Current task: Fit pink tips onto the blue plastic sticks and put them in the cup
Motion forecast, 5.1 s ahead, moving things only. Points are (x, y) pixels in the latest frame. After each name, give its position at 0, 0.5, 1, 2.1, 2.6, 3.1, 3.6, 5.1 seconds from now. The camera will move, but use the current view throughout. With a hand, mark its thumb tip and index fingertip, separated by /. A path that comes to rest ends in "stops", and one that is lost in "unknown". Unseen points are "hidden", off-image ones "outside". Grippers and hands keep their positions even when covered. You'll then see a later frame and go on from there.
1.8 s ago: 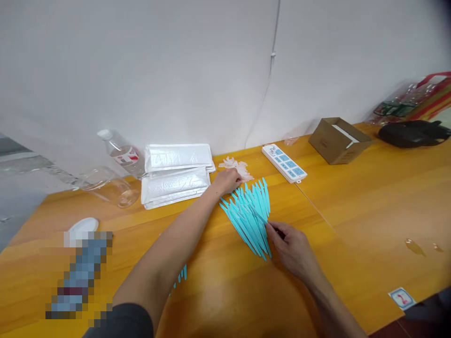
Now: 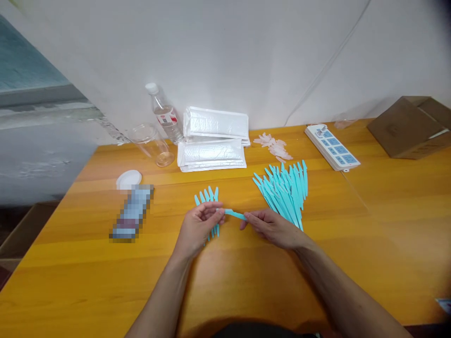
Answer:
blue plastic stick: (241, 217) (209, 216) hidden hidden hidden hidden hidden hidden
blue plastic stick: hidden hidden hidden (238, 215) (240, 218) (214, 217) hidden hidden
pale pink tip: hidden hidden hidden (217, 211) (225, 215) hidden hidden hidden
left hand: (225, 213)/(224, 208) (211, 197)/(205, 196) (264, 158)/(266, 157) (212, 214)/(213, 210) (218, 217)/(219, 214) (212, 195)/(211, 194) (239, 171)/(238, 172) (214, 216)/(215, 213)
right hand: (242, 215)/(239, 232) (286, 209)/(291, 210) (299, 206)/(298, 210) (242, 215)/(241, 227) (246, 218)/(248, 231) (232, 225)/(247, 243) (286, 208)/(287, 211) (250, 217)/(250, 223)

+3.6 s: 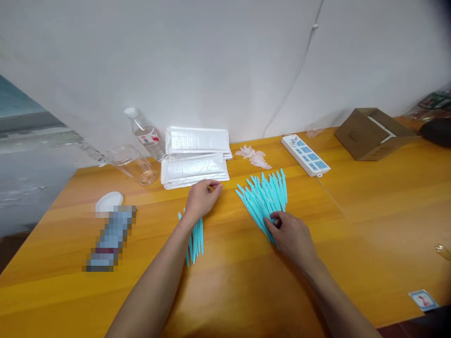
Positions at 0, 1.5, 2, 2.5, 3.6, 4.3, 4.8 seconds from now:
blue plastic stick: hidden (221, 234) (216, 236) (208, 230) stops
pale pink tip: hidden (200, 230) (206, 215) (207, 209) stops
blue plastic stick: hidden hidden hidden hidden (257, 204) (221, 229) (220, 235)
pale pink tip: hidden hidden hidden hidden (236, 178) (198, 228) (210, 233)
left hand: (220, 185)/(220, 185) (194, 234)/(197, 230) (186, 235)/(183, 231) (191, 225)/(191, 228) (236, 175)/(236, 179) (192, 231)/(197, 225) (207, 232)/(210, 236)
right hand: (268, 218)/(270, 220) (230, 231)/(231, 237) (215, 225)/(215, 234) (238, 222)/(241, 225) (264, 207)/(261, 217) (226, 227)/(229, 243) (222, 233)/(227, 250)

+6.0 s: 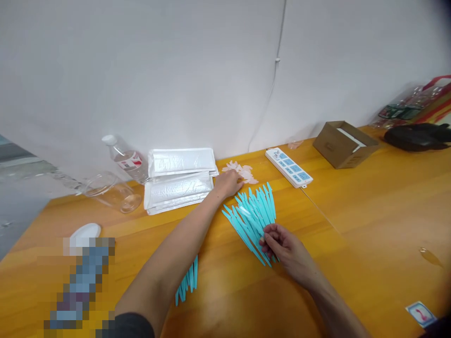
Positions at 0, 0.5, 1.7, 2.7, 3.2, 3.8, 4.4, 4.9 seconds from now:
blue plastic stick: (255, 230) (245, 232) (220, 266) (187, 263) hidden hidden hidden hidden
pale pink tip: hidden (219, 233) (190, 260) hidden hidden hidden hidden hidden
blue plastic stick: hidden hidden hidden hidden hidden (264, 220) (216, 267) (217, 278)
pale pink tip: hidden hidden hidden hidden hidden (244, 187) (180, 262) (200, 277)
left hand: (242, 183)/(243, 181) (208, 217)/(210, 221) (182, 261)/(183, 259) (186, 239)/(183, 234) (235, 186)/(237, 186) (240, 187)/(242, 191) (176, 268)/(188, 261) (200, 278)/(202, 290)
right hand: (264, 232)/(264, 236) (257, 238)/(252, 235) (237, 273)/(229, 269) (244, 254)/(247, 248) (257, 239)/(255, 244) (273, 232)/(273, 237) (228, 269)/(230, 275) (228, 278)/(227, 283)

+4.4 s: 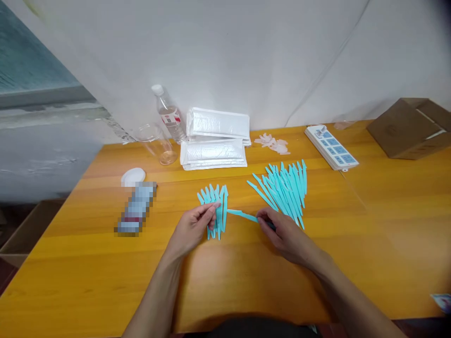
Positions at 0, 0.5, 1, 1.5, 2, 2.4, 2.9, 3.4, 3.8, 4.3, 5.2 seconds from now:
blue plastic stick: (247, 216) (248, 224) (222, 218) hidden hidden hidden hidden hidden hidden hidden hidden
pale pink tip: (216, 206) (234, 220) hidden hidden hidden hidden hidden hidden hidden hidden hidden
blue plastic stick: (262, 195) (262, 195) (262, 195) (266, 195) (275, 192) (246, 211) (248, 214) (247, 212) (245, 211) (246, 213) (221, 215)
pale pink tip: hidden hidden hidden hidden (259, 167) (220, 205) (222, 206) (223, 212) (224, 210) (226, 213) hidden
left hand: (215, 208)/(222, 208) (235, 219)/(233, 229) (226, 192)/(221, 197) (268, 146)/(269, 146) (260, 162)/(257, 169) (216, 209)/(220, 203) (218, 212)/(225, 207) (220, 212)/(225, 213) (219, 211)/(223, 207) (224, 207)/(226, 215) (227, 190)/(219, 202)
right hand: (259, 219)/(259, 225) (258, 226)/(255, 229) (266, 200)/(268, 200) (276, 200)/(272, 206) (288, 195)/(286, 203) (259, 212)/(260, 221) (262, 214)/(262, 222) (257, 207)/(264, 223) (257, 206)/(265, 221) (257, 207)/(264, 222) (261, 208)/(263, 210)

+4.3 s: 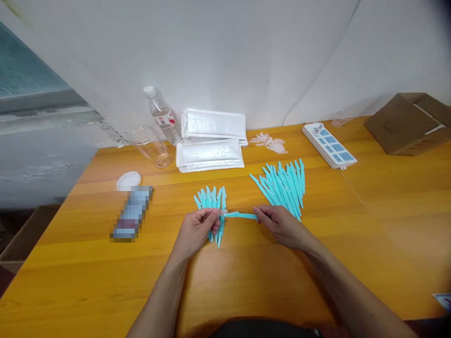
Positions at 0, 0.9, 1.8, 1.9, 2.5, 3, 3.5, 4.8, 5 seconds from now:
blue plastic stick: (244, 216) (218, 218) hidden hidden hidden hidden hidden hidden hidden
blue plastic stick: (261, 190) (261, 190) (263, 186) (265, 187) (253, 199) (241, 205) (241, 212) (229, 213) (229, 213)
pale pink tip: hidden hidden hidden hidden (223, 211) (221, 206) (228, 209) (233, 193) (233, 193)
left hand: (220, 211)/(223, 218) (223, 193)/(216, 205) (265, 146)/(263, 139) (265, 148)/(263, 142) (221, 207)/(219, 204) (215, 204)/(213, 205) (226, 207)/(225, 205) (255, 143)/(253, 148) unknown
right hand: (254, 210)/(262, 225) (258, 210)/(261, 212) (270, 191)/(266, 195) (271, 191)/(268, 196) (259, 203)/(253, 205) (251, 213)/(242, 204) (246, 218)/(240, 214) (283, 202)/(281, 206) (285, 200)/(282, 206)

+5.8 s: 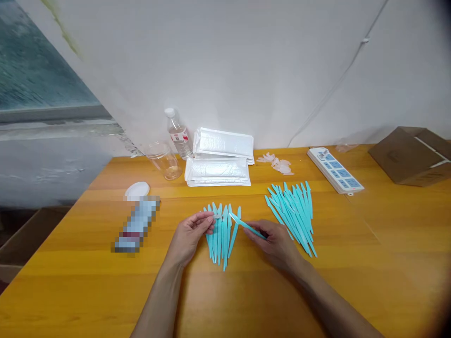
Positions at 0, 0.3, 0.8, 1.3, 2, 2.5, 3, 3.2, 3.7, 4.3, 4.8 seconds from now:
blue plastic stick: (248, 227) (247, 228) (248, 231) (247, 234) (236, 234) stops
pale pink tip: (218, 216) (219, 217) (226, 223) (226, 227) (231, 210) (234, 213) stops
blue plastic stick: hidden hidden hidden hidden hidden (276, 216) (279, 215) (282, 216) (252, 222) (252, 227) (251, 232)
pale pink tip: hidden hidden hidden hidden hidden hidden hidden (266, 169) (229, 214) (232, 222) (241, 227)
left hand: (213, 218)/(214, 215) (216, 220)/(217, 217) (225, 225)/(225, 222) (223, 229)/(223, 227) (220, 218)/(217, 214) (263, 167)/(264, 168) unknown
right hand: (248, 229)/(242, 229) (251, 228)/(251, 242) (252, 232)/(252, 247) (251, 234)/(254, 249) (238, 225)/(244, 240) (279, 219)/(280, 225) (285, 220)/(281, 226) (288, 219)/(285, 227) (261, 223)/(261, 231) (260, 227)/(259, 233) (255, 233)/(256, 242)

